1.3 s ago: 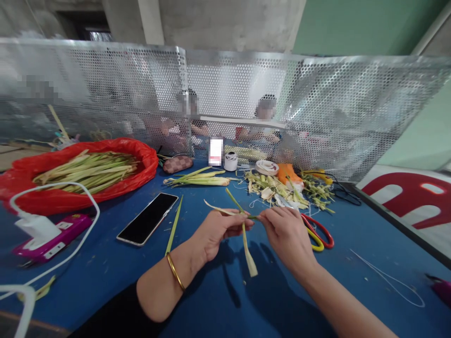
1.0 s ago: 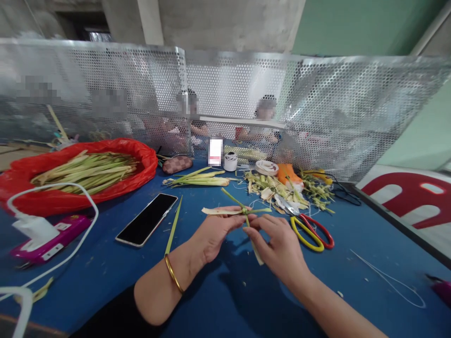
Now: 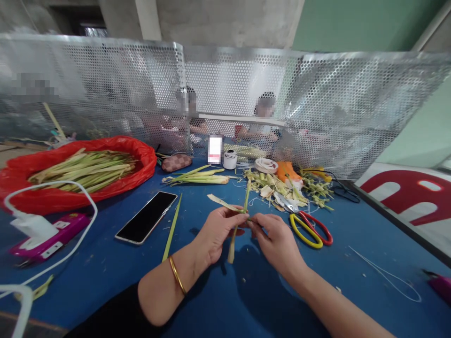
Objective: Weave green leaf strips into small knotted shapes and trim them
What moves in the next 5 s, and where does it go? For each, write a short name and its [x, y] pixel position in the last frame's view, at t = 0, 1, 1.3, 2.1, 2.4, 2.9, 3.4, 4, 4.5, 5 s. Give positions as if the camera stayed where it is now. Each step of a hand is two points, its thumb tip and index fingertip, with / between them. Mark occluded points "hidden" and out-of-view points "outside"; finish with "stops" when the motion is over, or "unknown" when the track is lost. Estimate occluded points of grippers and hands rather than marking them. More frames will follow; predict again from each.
woven green leaf strips: [244, 215] [251, 224] [252, 230] [257, 240] [258, 243] [248, 220] [245, 222] [251, 227] [254, 233] [245, 210]
left hand: [250, 215]/[245, 211] [258, 220]/[255, 230] [261, 233]/[254, 240] [263, 239]/[257, 252] [264, 243]/[259, 257] [248, 212]/[252, 224] [246, 215]/[248, 224] [257, 224]/[256, 232] [262, 233]/[259, 239] [254, 215]/[247, 207]
right hand: [250, 221]/[255, 236] [254, 211]/[257, 222] [255, 212]/[260, 229] [255, 218]/[259, 229] [253, 218]/[258, 229] [256, 216]/[263, 230] [253, 225]/[261, 238] [251, 215]/[255, 230] [255, 213]/[262, 226] [249, 223]/[251, 236]

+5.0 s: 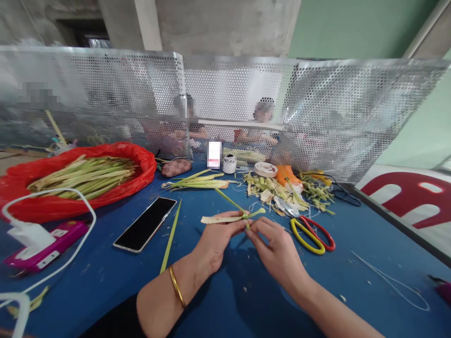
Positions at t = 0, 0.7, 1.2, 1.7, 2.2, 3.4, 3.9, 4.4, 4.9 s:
woven green leaf strips: [245, 216] [253, 232] [259, 247] [252, 229] [244, 226] [251, 225] [239, 217] [248, 220] [254, 224]
left hand: [254, 221]/[248, 213] [257, 232]/[256, 235] [264, 245]/[259, 259] [253, 224]/[258, 234] [247, 224]/[246, 222] [252, 225]/[254, 222] [239, 214]/[244, 211] [248, 220]/[252, 222] [258, 225]/[260, 227]
right hand: [249, 229]/[252, 243] [260, 218]/[256, 220] [252, 225]/[259, 235] [266, 210]/[264, 217] [253, 235]/[262, 248] [252, 224]/[252, 230] [262, 214]/[257, 213] [258, 221]/[254, 227] [260, 216]/[254, 218]

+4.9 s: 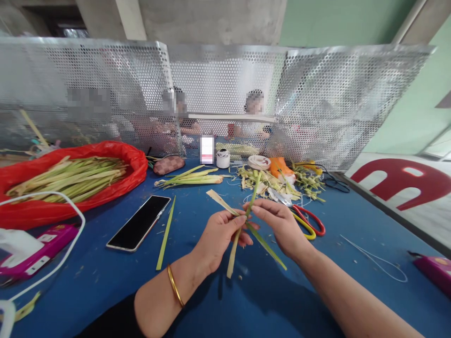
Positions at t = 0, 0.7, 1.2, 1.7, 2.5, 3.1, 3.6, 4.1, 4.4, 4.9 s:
woven green leaf strips: [247, 216] [240, 214] [246, 212] [247, 219] [235, 222] [253, 246] [233, 220] [235, 220] stops
left hand: [250, 216]/[252, 218] [240, 206]/[249, 213] [251, 214]/[254, 208] [229, 196]/[241, 207] [239, 214]/[240, 215] [262, 241]/[261, 253] unknown
right hand: [252, 208]/[247, 210] [250, 206]/[244, 210] [247, 214]/[249, 220] [250, 217]/[255, 223] [247, 221]/[247, 231] [245, 217]/[256, 229] [238, 242]/[241, 251] [230, 247]/[222, 249] [231, 244]/[222, 244] [240, 231]/[237, 238]

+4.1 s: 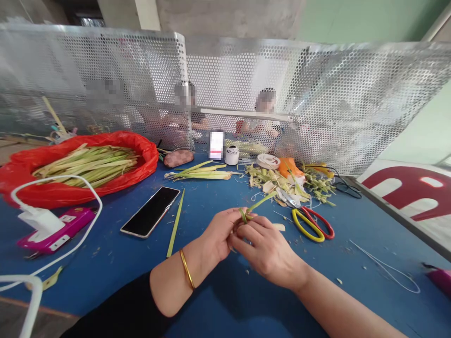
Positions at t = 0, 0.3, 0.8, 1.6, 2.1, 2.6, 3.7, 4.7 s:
woven green leaf strips: [245, 215] [247, 215] [247, 217] [255, 216] [241, 205] [257, 219] [244, 205] [251, 210]
left hand: [252, 211]/[248, 215] [253, 212]/[251, 216] [251, 212]/[250, 214] [253, 216]/[259, 211] [247, 207]/[246, 202] [260, 224]/[268, 223] [247, 206]/[246, 204] [253, 215]/[251, 210]
right hand: [240, 241]/[231, 242] [240, 238]/[231, 238] [250, 226]/[247, 232] [259, 211]/[262, 217] [254, 215]/[253, 216] [261, 210]/[262, 218] [262, 212]/[257, 210] [256, 212]/[256, 208]

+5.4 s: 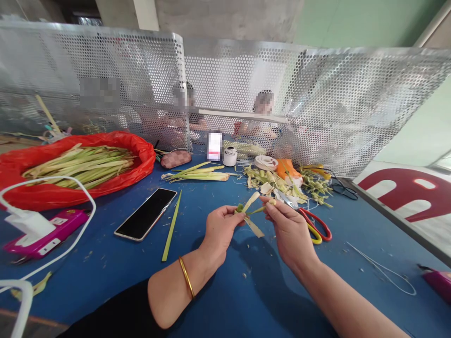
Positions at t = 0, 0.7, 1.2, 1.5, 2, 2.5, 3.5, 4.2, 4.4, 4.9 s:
woven green leaf strips: [244, 210] [245, 212] [249, 214] [250, 216] [251, 216] [251, 217] [251, 219] [262, 237] [264, 239] [262, 231]
left hand: [246, 214]/[244, 211] [248, 214]/[245, 211] [252, 218]/[252, 214] [252, 219]/[253, 216] [250, 219]/[252, 215] [249, 220]/[252, 215] [256, 222]/[254, 221] [258, 239]/[261, 239] [264, 247]/[263, 250] [268, 242]/[267, 244]
right hand: [265, 204]/[263, 199] [264, 204]/[260, 199] [256, 214]/[252, 215] [256, 216]/[256, 217] [257, 216]/[256, 217] [257, 214]/[254, 218] [254, 214]/[249, 211] [257, 213]/[258, 219] [263, 206]/[265, 214] [264, 203]/[262, 206]

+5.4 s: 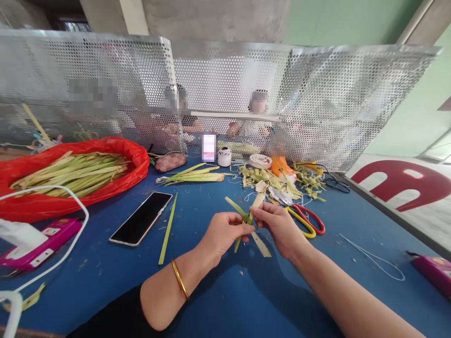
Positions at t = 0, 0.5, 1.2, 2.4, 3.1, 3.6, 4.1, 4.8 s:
woven green leaf strips: [249, 221] [247, 222] [236, 202] [237, 208] [245, 217] [248, 228] [253, 236] [248, 230]
left hand: [260, 225]/[252, 228] [255, 221]/[253, 224] [243, 208]/[243, 205] [247, 210]/[246, 211] [251, 211]/[253, 224] [258, 225]/[257, 237] [264, 237]/[267, 251] [260, 229]/[260, 243]
right hand: [251, 205]/[256, 218] [251, 209]/[255, 218] [240, 222]/[242, 231] [247, 215]/[252, 230] [251, 206]/[254, 218] [253, 206]/[257, 208] [245, 217]/[253, 225] [246, 209]/[246, 220]

